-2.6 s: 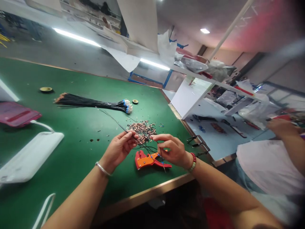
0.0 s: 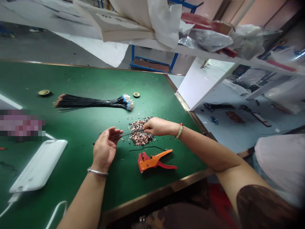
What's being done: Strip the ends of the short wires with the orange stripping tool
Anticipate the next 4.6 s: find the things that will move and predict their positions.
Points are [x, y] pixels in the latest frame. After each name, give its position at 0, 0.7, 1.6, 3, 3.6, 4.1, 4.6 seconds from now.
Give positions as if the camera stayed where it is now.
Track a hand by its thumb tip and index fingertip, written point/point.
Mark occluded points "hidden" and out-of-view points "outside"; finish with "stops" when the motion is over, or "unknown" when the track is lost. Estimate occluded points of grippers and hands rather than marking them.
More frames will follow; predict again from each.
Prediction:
large bundle of black wires: [94, 102] [94, 102] [92, 102] [96, 110] [94, 108] [93, 110] [95, 111]
small bunch of thin black wires: [126, 134] [125, 114] hidden hidden hidden hidden hidden
left hand: [109, 129]/[115, 129] [120, 113]/[120, 115] [111, 105]/[108, 104] [123, 108]/[121, 108] [123, 103]/[120, 105] [123, 103]/[120, 105] [109, 112]/[109, 108]
right hand: [144, 132]/[150, 136] [133, 112]/[134, 116] [119, 98]/[120, 101] [134, 106]/[133, 107] [130, 104]/[130, 106] [124, 105]/[124, 108] [122, 108]/[121, 109]

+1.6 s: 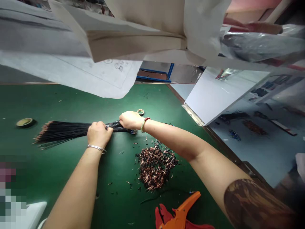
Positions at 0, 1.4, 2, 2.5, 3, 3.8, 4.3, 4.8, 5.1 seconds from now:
large bundle of black wires: [86, 130] [91, 142] [88, 141] [88, 142] [91, 141] [88, 142] stops
left hand: [110, 128]/[107, 128] [126, 132]/[123, 131] [126, 128]/[122, 129] [126, 127]/[122, 128] [108, 140]/[108, 133] [109, 135]/[110, 133] [109, 134]/[111, 132] [124, 131]/[121, 127] [127, 130]/[125, 128]
right hand: [121, 122]/[122, 123] [140, 130]/[139, 130] [135, 128]/[135, 130] [127, 130]/[127, 132] [124, 133]/[124, 134] [130, 131]/[130, 132] stops

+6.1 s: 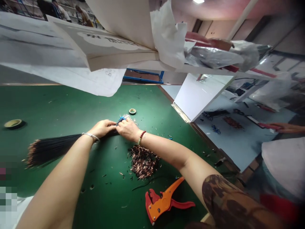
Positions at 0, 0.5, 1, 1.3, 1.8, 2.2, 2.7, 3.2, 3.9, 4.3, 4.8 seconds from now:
large bundle of black wires: [81, 140] [80, 140] [79, 141] [80, 140] [82, 140] [80, 141] [78, 142] [82, 141] [84, 139] [83, 139] [93, 142]
left hand: [117, 127]/[117, 126] [118, 127]/[117, 126] [117, 128]/[118, 126] [118, 129]/[118, 131] [121, 127]/[120, 128] [120, 126]/[119, 128] [120, 127]/[120, 125] [121, 126]/[121, 124] [119, 128]/[117, 123] [108, 132]/[108, 131] [114, 132]/[113, 135]
right hand: [118, 128]/[120, 129] [120, 129]/[119, 131] [124, 128]/[123, 130] [133, 129]/[125, 126] [135, 125]/[136, 127] [132, 129]/[132, 129] [124, 130]/[126, 132] [121, 128]/[122, 129] [121, 129]/[121, 130] [127, 125]/[126, 127] [131, 123]/[129, 125]

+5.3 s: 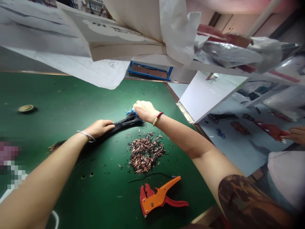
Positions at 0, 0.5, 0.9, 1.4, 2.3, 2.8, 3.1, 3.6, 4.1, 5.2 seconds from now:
left hand: [116, 126]/[116, 127] [115, 126]/[116, 124] [115, 126]/[116, 125] [115, 126]/[116, 125] [115, 126]/[116, 125] [115, 126]/[116, 125] [115, 126]/[116, 125] [113, 124]/[115, 123] [103, 130]/[104, 130] [89, 133]/[94, 135]
right hand: [138, 109]/[137, 111] [153, 110]/[150, 109] [153, 108]/[153, 109] [152, 110]/[152, 112] [144, 115]/[144, 114] [139, 118]/[138, 116] [131, 120]/[133, 120] [128, 122]/[128, 124] [130, 122]/[129, 123] [127, 123]/[126, 124]

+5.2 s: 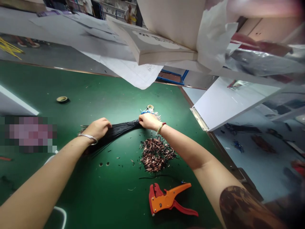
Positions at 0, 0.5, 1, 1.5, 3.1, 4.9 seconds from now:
right hand: [141, 122]/[140, 123] [140, 122]/[139, 123] [140, 123]/[139, 123] [140, 123]/[139, 124] [158, 116]/[156, 114] [209, 178]/[205, 174]

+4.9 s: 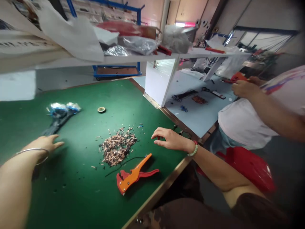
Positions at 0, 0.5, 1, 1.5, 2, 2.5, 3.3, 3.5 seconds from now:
orange and red wire stripper: [134, 175] [136, 175] [135, 175] [132, 178] [154, 147] [153, 149] [156, 150] [144, 150]
short black wire with blue tip: [125, 163] [125, 163] [125, 163] [125, 163] [125, 163] [126, 164] [138, 178] [141, 172]
right hand: [154, 142]/[152, 140] [156, 157]/[153, 154] [134, 161]/[133, 160] [137, 184]/[136, 171] [154, 148]/[150, 145] [152, 161]/[149, 151] [150, 161]/[148, 155] [141, 164]/[137, 157]

